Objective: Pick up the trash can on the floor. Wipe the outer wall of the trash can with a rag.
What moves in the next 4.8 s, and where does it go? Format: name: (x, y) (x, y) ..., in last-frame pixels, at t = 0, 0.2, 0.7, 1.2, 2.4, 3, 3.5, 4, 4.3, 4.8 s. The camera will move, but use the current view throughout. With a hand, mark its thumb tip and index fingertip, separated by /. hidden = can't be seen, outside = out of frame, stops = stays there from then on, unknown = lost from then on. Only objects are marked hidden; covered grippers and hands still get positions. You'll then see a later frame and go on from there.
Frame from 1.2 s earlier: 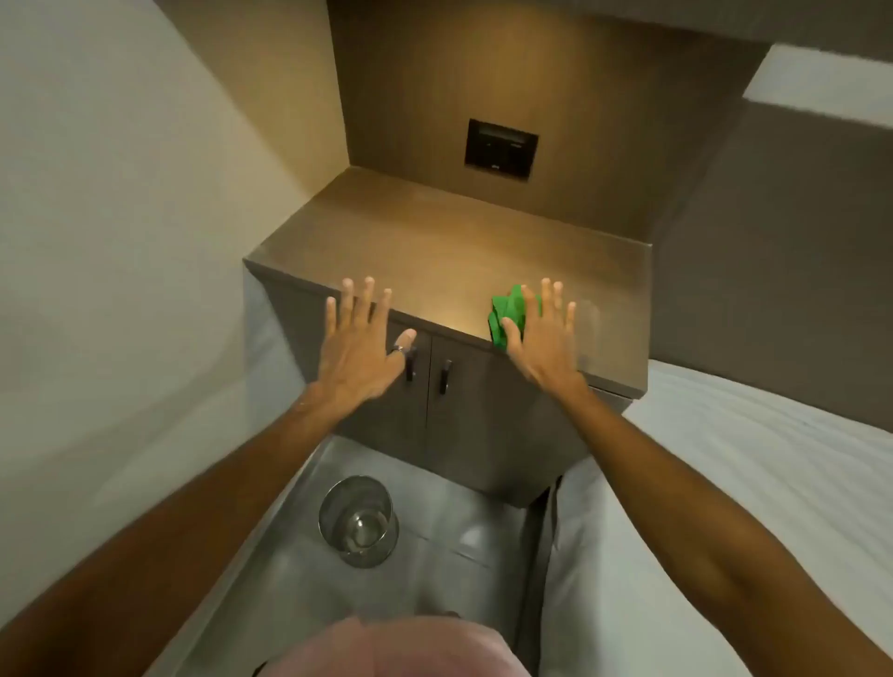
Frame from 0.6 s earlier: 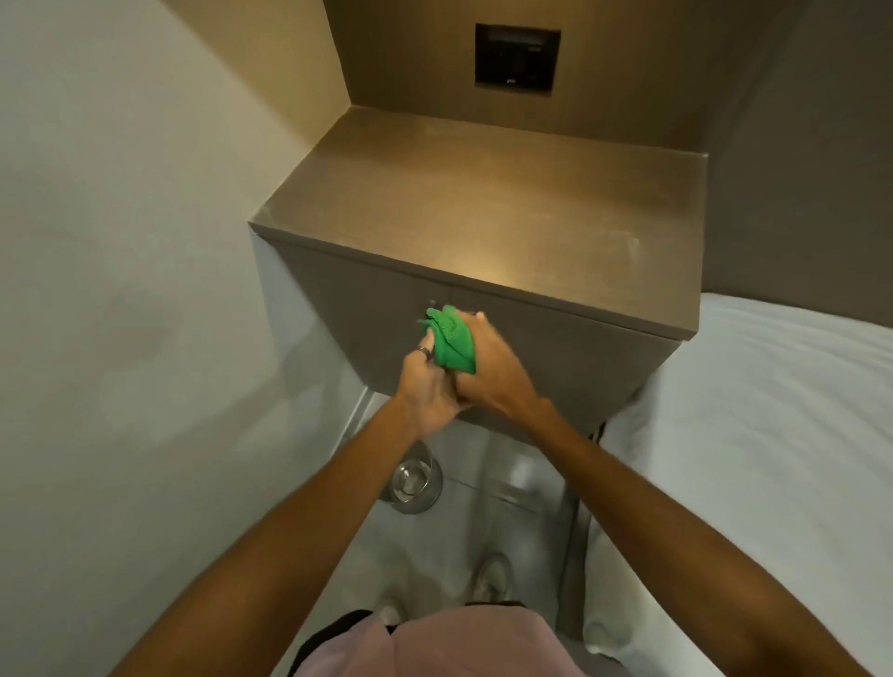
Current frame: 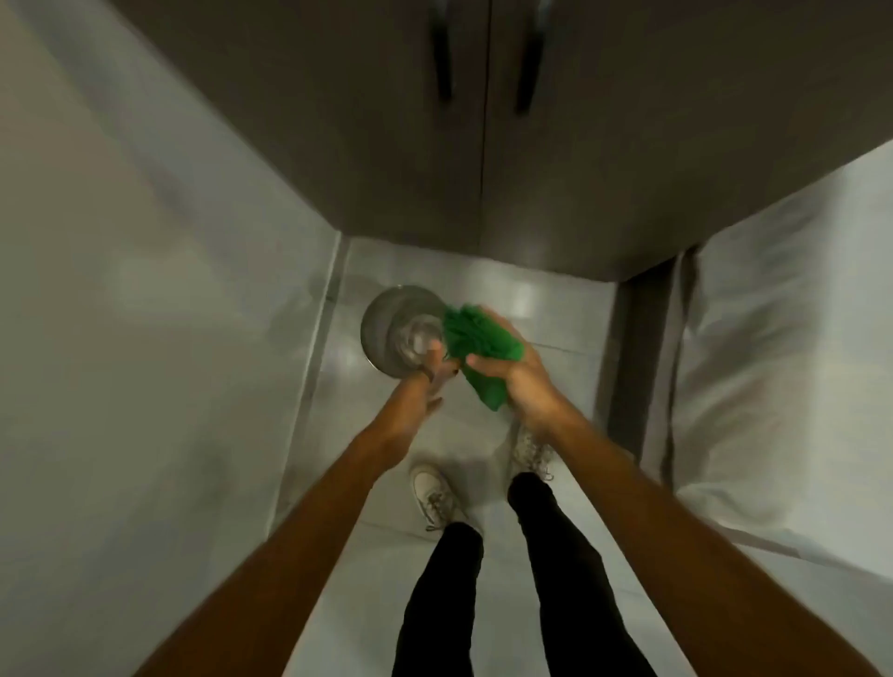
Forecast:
green rag: (483, 349) (505, 365) (498, 380) (403, 329) (469, 345) (491, 343) (503, 351) (484, 344) (415, 345) (440, 360)
perforated metal trash can: (405, 332) (405, 332) (424, 333) (450, 345) (429, 359) (430, 357) (436, 355) (433, 367) (445, 372) (444, 381)
left hand: (440, 341)/(458, 352) (444, 398)/(428, 367) (430, 358)/(428, 354) (414, 334)/(403, 321) (418, 390)/(405, 355) (414, 383)/(399, 348) (423, 379)/(413, 344) (415, 406)/(408, 379) (434, 416)/(428, 388) (432, 402)/(430, 390)
right hand: (466, 373)/(475, 321) (490, 372)/(506, 350) (487, 378)/(504, 362) (384, 351)/(403, 305) (464, 341)/(464, 330) (482, 344)/(489, 331) (497, 347)/(507, 335) (476, 345)/(478, 333) (407, 345)/(405, 335) (429, 361)/(429, 347)

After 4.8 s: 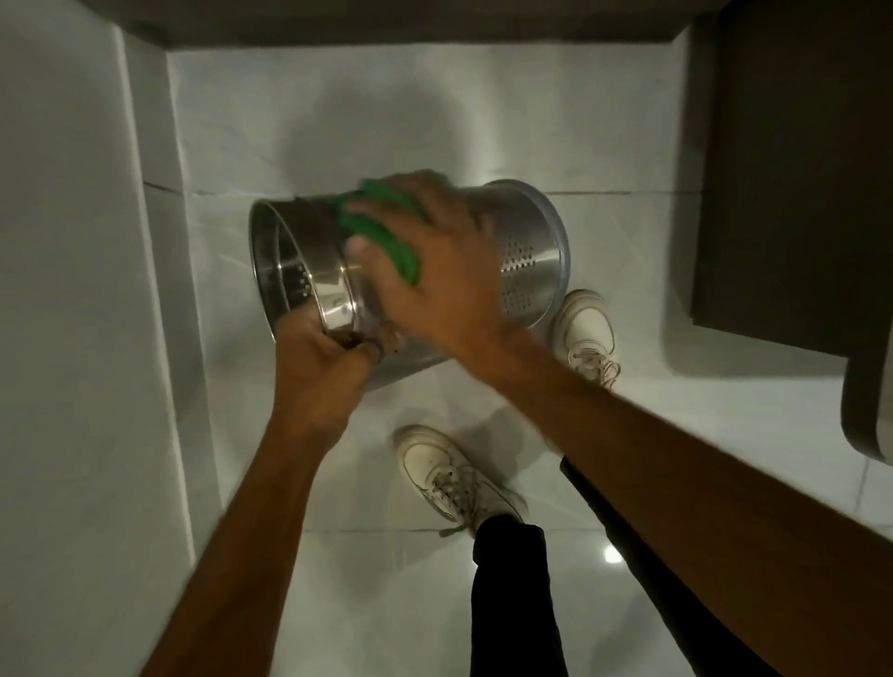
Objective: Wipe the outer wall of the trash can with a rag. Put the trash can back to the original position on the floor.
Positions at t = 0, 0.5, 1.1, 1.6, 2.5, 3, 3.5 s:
green rag: (386, 228) (417, 199) (381, 269) (350, 261) (537, 224) (528, 190) (615, 220)
perforated metal trash can: (410, 276) (403, 267) (426, 257) (425, 266) (401, 283) (405, 270) (361, 176)
left hand: (393, 335)/(383, 307) (358, 317)/(334, 280) (412, 349)/(406, 340) (406, 373)/(405, 355) (394, 391)/(378, 369) (407, 369)/(374, 340) (456, 288)/(442, 194)
right hand: (358, 233)/(351, 200) (387, 200)/(390, 177) (345, 293)/(339, 250) (325, 281)/(317, 237) (521, 225)/(537, 205) (517, 184)/(522, 165) (636, 160)/(596, 176)

